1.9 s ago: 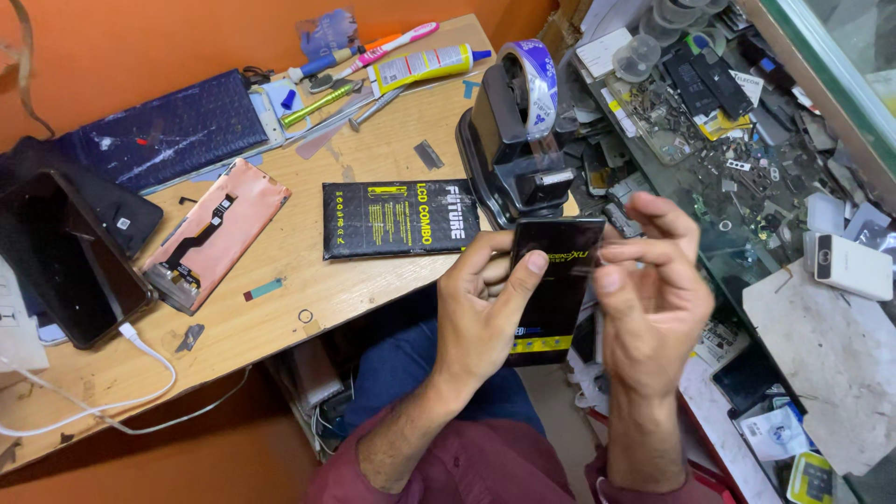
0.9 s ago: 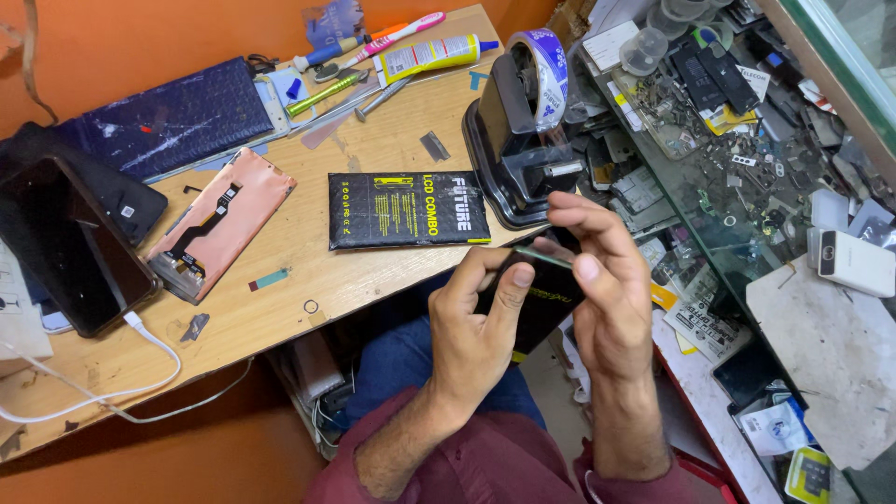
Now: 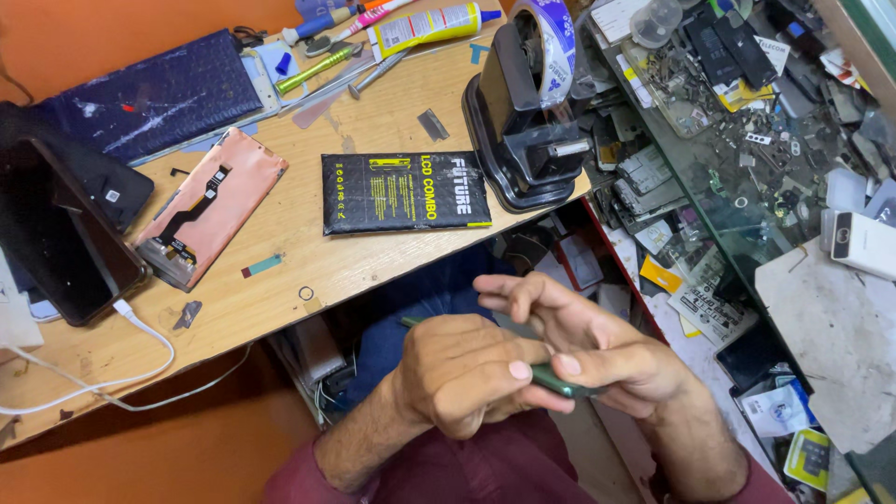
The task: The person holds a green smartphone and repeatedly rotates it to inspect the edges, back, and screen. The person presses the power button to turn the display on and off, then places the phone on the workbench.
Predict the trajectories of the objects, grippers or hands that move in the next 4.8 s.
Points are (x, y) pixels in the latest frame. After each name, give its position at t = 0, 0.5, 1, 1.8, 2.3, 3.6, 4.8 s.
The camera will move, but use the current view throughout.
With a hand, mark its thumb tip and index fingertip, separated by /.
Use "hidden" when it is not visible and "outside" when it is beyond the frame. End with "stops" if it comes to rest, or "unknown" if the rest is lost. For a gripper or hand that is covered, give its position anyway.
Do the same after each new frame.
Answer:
green smartphone: (518, 368) (545, 353) (526, 295) (520, 214) (508, 226) (454, 257) (453, 288)
left hand: (564, 408)/(518, 369) (554, 365)/(493, 294) (387, 279)/(494, 214) (497, 187)/(525, 156) (507, 222)/(505, 179) (483, 269)/(477, 235) (448, 304)/(455, 265)
right hand: (567, 359)/(518, 319) (567, 317)/(540, 300) (608, 286)/(615, 255) (593, 148)/(589, 152) (637, 195)/(629, 193) (574, 284)/(578, 263) (518, 324)/(510, 297)

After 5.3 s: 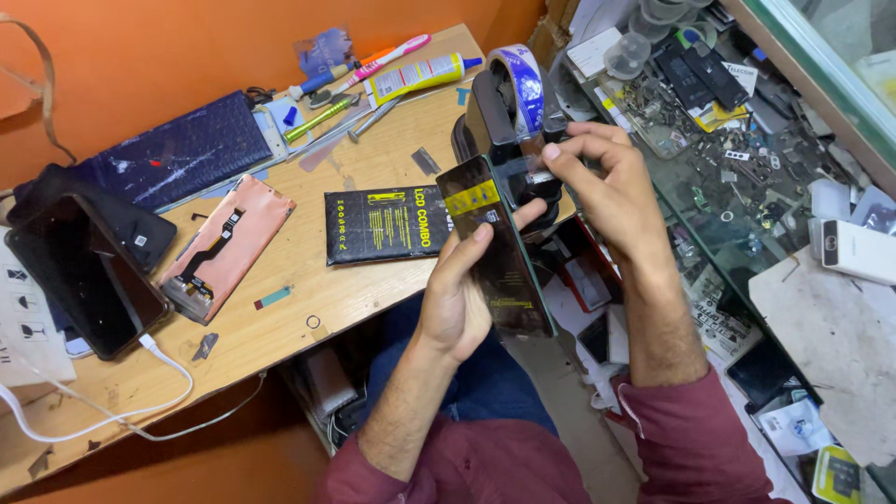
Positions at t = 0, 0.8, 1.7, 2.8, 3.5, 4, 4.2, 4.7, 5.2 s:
green smartphone: (496, 249) (481, 256) (474, 281) (498, 338) (486, 368) (484, 367) (501, 346) (480, 316) (469, 307)
left hand: (476, 224)/(507, 194) (497, 253)/(491, 219) (505, 295)/(492, 240) (472, 331)/(538, 295) (457, 362)/(535, 319) (450, 359)/(526, 369) (429, 331)/(509, 305) (447, 325)/(455, 304) (452, 324)/(456, 295)
right hand: (558, 152)/(553, 154) (576, 270)/(580, 258) (530, 312)/(533, 289) (507, 373)/(489, 232) (504, 401)/(467, 264) (535, 320)/(526, 285) (538, 299)/(533, 276) (551, 276)/(512, 225) (504, 318)/(511, 251)

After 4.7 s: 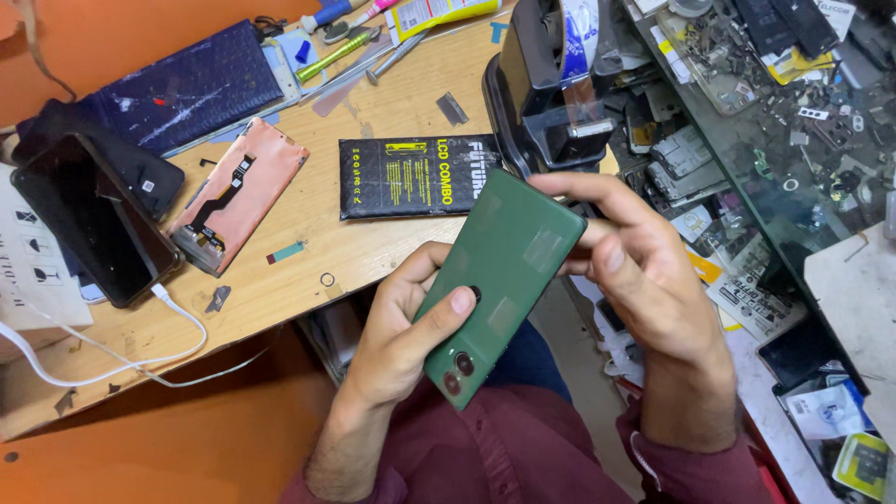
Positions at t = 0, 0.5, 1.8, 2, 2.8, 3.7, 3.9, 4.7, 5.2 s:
green smartphone: (504, 286) (493, 274) (454, 240) (479, 209) (508, 206) (473, 233) (471, 237) (431, 259) (424, 278)
left hand: (467, 293)/(476, 270) (473, 292)/(478, 259) (469, 256)/(469, 220) (479, 216)/(492, 186) (506, 208)/(526, 182) (498, 241)/(509, 211) (511, 249)/(508, 213) (480, 286)/(427, 194) (468, 335)/(431, 254)
right hand: (593, 247)/(547, 184) (530, 288)/(543, 214) (537, 276)/(548, 233) (664, 141)/(630, 129) (612, 160)/(615, 155) (535, 240)/(555, 235) (525, 238)/(577, 220) (511, 265)/(522, 261) (495, 311)/(497, 304)

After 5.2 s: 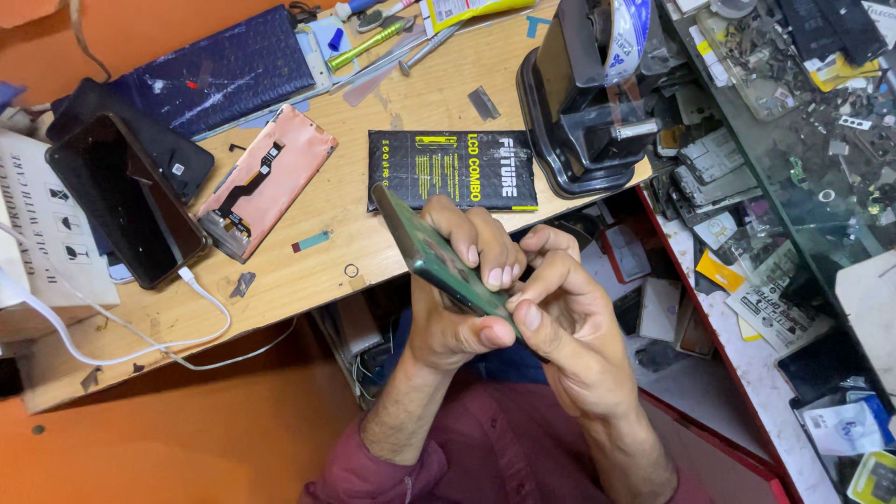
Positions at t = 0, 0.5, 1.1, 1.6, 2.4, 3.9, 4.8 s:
green smartphone: (455, 276) (466, 284) (460, 291) (448, 309) (455, 313) (487, 348) (479, 338)
left hand: (502, 336)/(463, 252) (492, 339)/(470, 260) (449, 311)/(466, 264) (440, 357)/(464, 280) (434, 349)/(474, 290) (471, 377)/(463, 309) (478, 368)/(471, 275)
right hand: (524, 312)/(526, 305) (509, 320)/(518, 229) (539, 304)/(565, 255) (463, 384)/(506, 344) (447, 385)/(487, 325) (509, 374)/(533, 347) (503, 366)/(523, 334)

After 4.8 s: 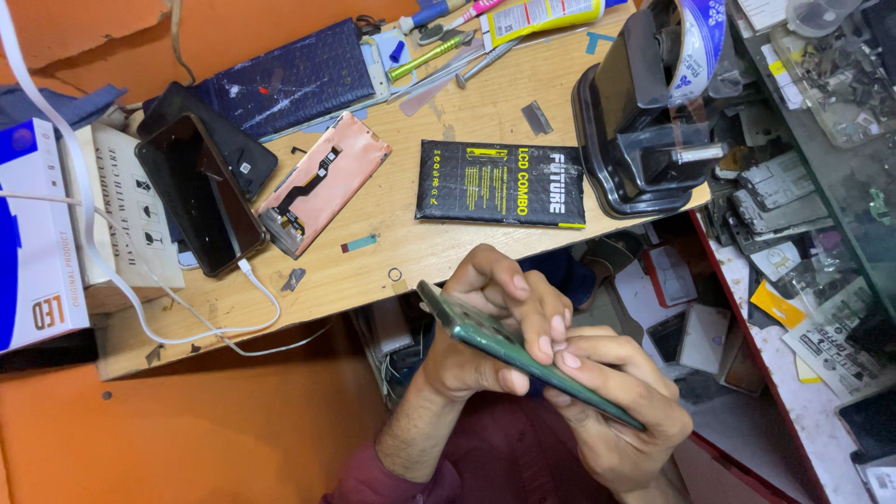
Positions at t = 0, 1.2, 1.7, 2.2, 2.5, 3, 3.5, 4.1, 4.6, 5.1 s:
green smartphone: (521, 356) (587, 327) (561, 355) (572, 364) (570, 368) (572, 352) (565, 333) (575, 292) (554, 188) (518, 138)
left hand: (520, 386)/(518, 292) (579, 350)/(534, 305) (539, 357)/(529, 275) (550, 347)/(504, 273) (550, 342)/(500, 272) (569, 364)/(506, 261) (556, 362)/(503, 253) (594, 429)/(558, 366) (404, 293)/(397, 244) outside
right hand: (542, 386)/(565, 356) (569, 339)/(600, 301) (583, 372)/(554, 320) (586, 369)/(547, 344) (579, 370)/(546, 358) (588, 365)/(547, 355) (568, 327)/(528, 306) (585, 320)/(548, 288) (613, 196)/(526, 165) (576, 125)/(485, 113)

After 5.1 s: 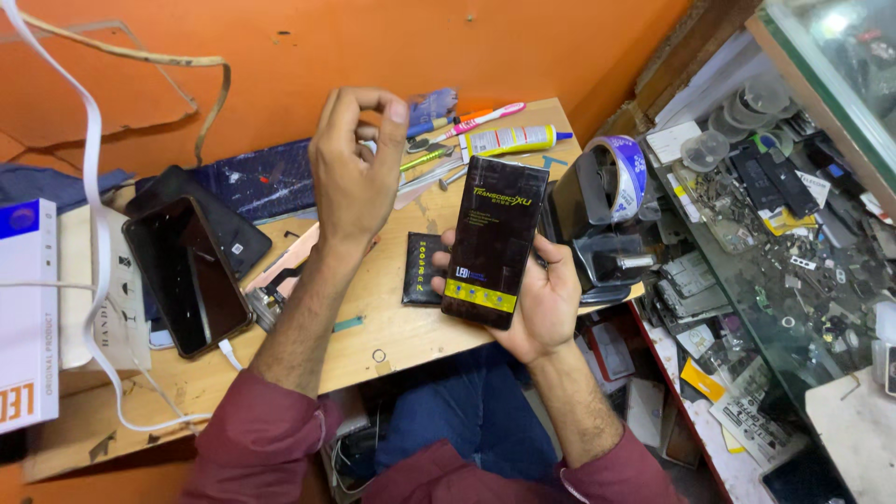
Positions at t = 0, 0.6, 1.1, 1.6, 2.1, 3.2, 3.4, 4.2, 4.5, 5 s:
left hand: (399, 105)/(392, 113) (434, 133)/(427, 140) (450, 152)/(446, 153) (462, 163)/(451, 163) (465, 169)/(452, 167) stops
right hand: (541, 235)/(467, 220) (535, 217)/(466, 207) stops

